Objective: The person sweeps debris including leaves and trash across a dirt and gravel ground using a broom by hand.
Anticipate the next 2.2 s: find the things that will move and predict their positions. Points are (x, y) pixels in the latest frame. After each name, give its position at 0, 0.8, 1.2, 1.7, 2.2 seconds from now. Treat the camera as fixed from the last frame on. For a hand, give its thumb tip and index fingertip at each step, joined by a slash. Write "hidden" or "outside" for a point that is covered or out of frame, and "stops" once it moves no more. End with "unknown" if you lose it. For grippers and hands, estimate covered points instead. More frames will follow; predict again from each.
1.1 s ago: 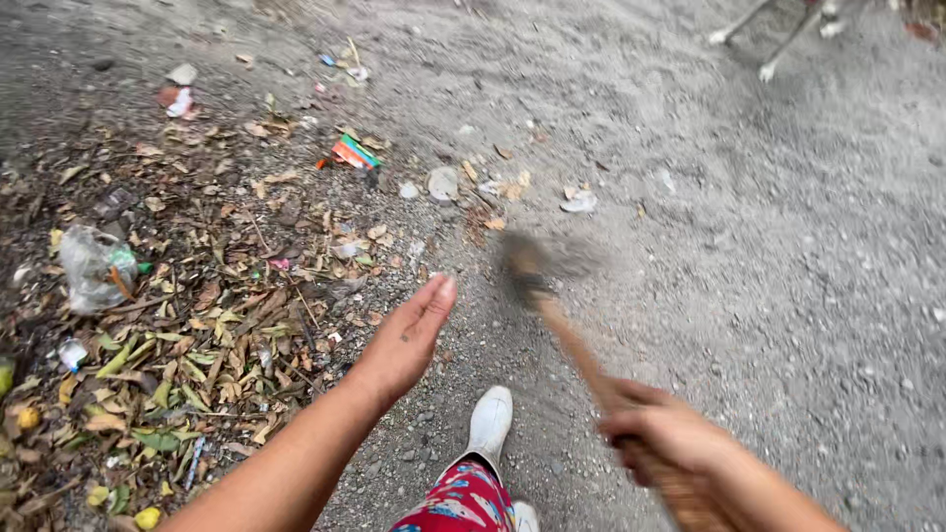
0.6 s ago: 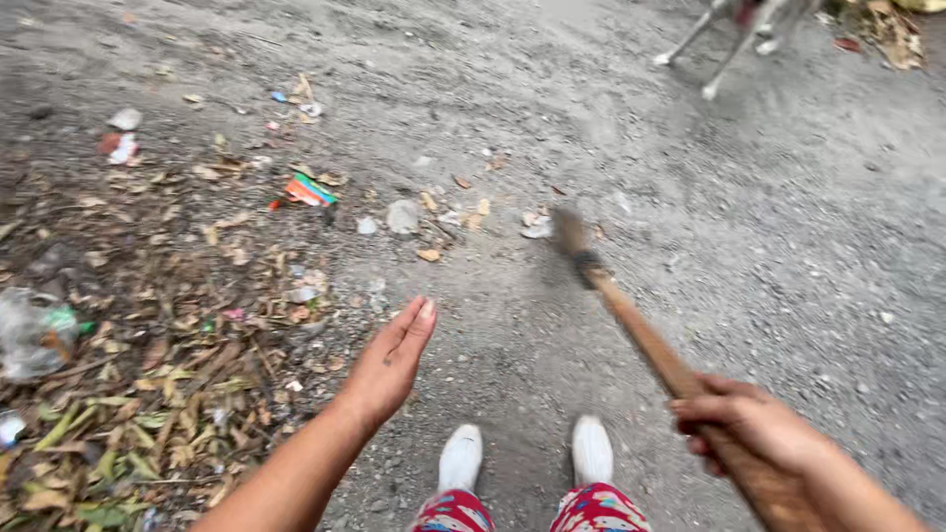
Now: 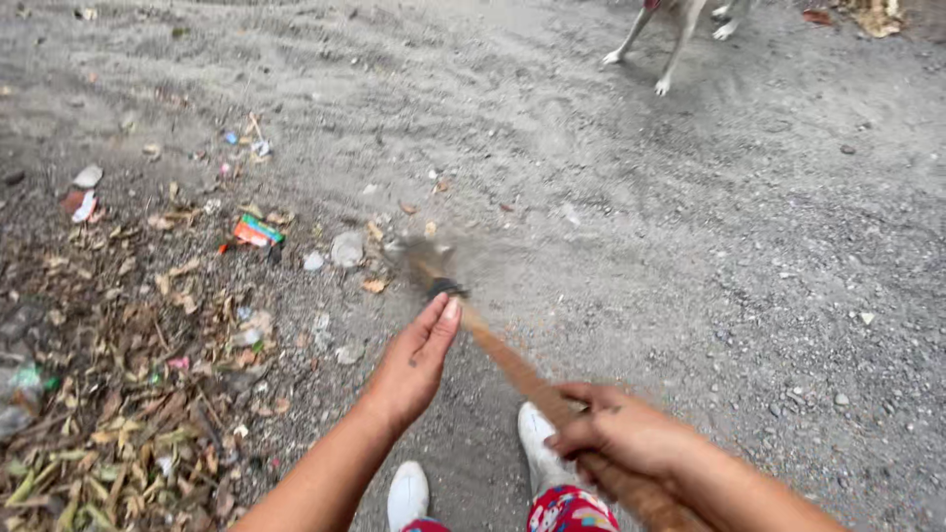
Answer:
stick broom with wooden handle: (525, 377) (479, 326) (708, 272) (606, 283) (556, 216)
crumpled clear plastic scrap: (429, 261) (426, 246) (417, 235) (417, 235) hidden
left hand: (454, 310)/(445, 296) (480, 251)/(459, 241) (504, 223)/(492, 218) (426, 212)/(422, 210) (405, 173)/(398, 180)
right hand: (555, 443)/(546, 395) (539, 393)/(520, 350) (727, 328)/(730, 319) (606, 310)/(613, 310) (559, 241)/(566, 230)

